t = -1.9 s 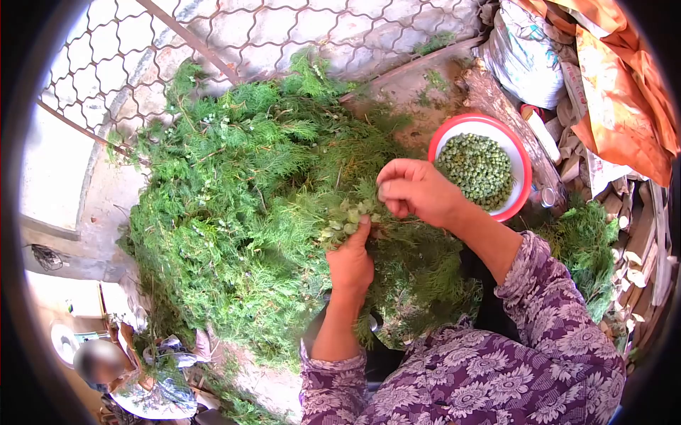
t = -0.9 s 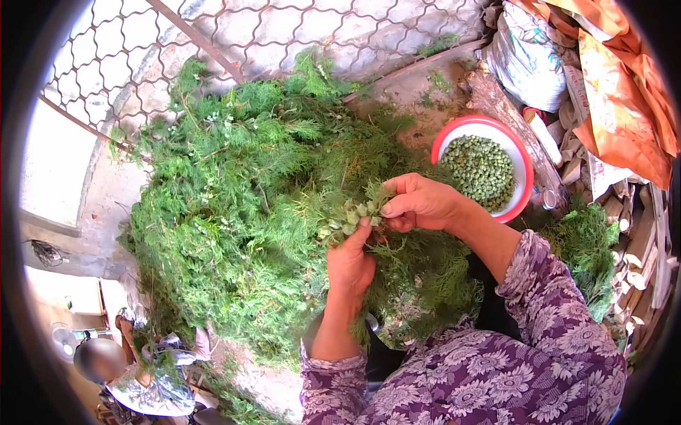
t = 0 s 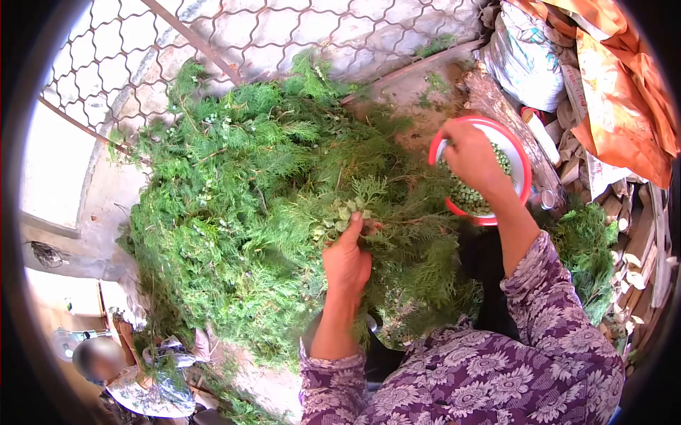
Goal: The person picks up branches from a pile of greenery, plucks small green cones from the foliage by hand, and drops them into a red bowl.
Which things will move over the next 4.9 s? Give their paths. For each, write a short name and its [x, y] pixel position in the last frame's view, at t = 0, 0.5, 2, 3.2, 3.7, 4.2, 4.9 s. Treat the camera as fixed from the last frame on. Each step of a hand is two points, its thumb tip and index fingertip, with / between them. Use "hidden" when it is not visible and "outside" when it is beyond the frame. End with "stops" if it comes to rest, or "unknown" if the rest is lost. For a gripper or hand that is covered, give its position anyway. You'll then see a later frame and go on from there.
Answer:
handful of small green cones: hidden hidden hidden hidden [396, 175] [398, 185] [400, 198]
left hand: [359, 216]/[353, 208] [368, 211]/[356, 202] [378, 224]/[371, 214] [375, 218]/[365, 210] [373, 227]/[361, 213] [387, 231]/[375, 216] [387, 233]/[378, 216]
right hand: [449, 146]/[446, 135] [434, 162]/[438, 161] [384, 213]/[391, 217] [386, 218]/[388, 209] [399, 171]/[392, 170] [379, 210]/[382, 216] [392, 216]/[386, 211]

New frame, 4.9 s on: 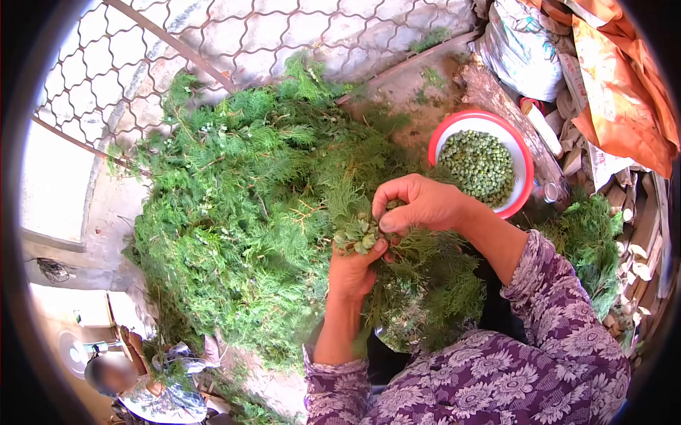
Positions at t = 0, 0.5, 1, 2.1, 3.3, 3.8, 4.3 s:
green cypress branch: [378, 234] [382, 234] [381, 230] [382, 224] stops
left hand: [383, 241]/[373, 222] [390, 238]/[378, 223] [382, 233]/[374, 223] [376, 234]/[368, 234] [381, 232]/[378, 227] [374, 226]/[375, 221] [378, 227]/[380, 223]
right hand: [386, 224]/[381, 218] [390, 234]/[380, 225] [388, 227]/[384, 220] [450, 146]/[445, 135] [389, 195]/[383, 187] [391, 201]/[389, 200] [392, 212]/[390, 213]

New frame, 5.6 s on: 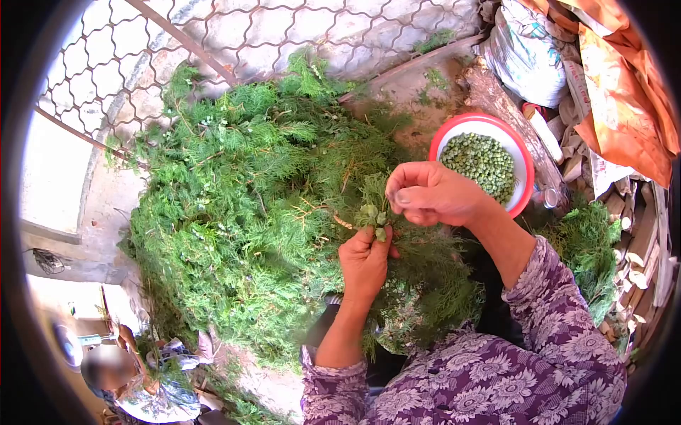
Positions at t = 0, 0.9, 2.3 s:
right hand: [401, 200]/[394, 198] [404, 215]/[401, 210] [433, 157]/[422, 139]

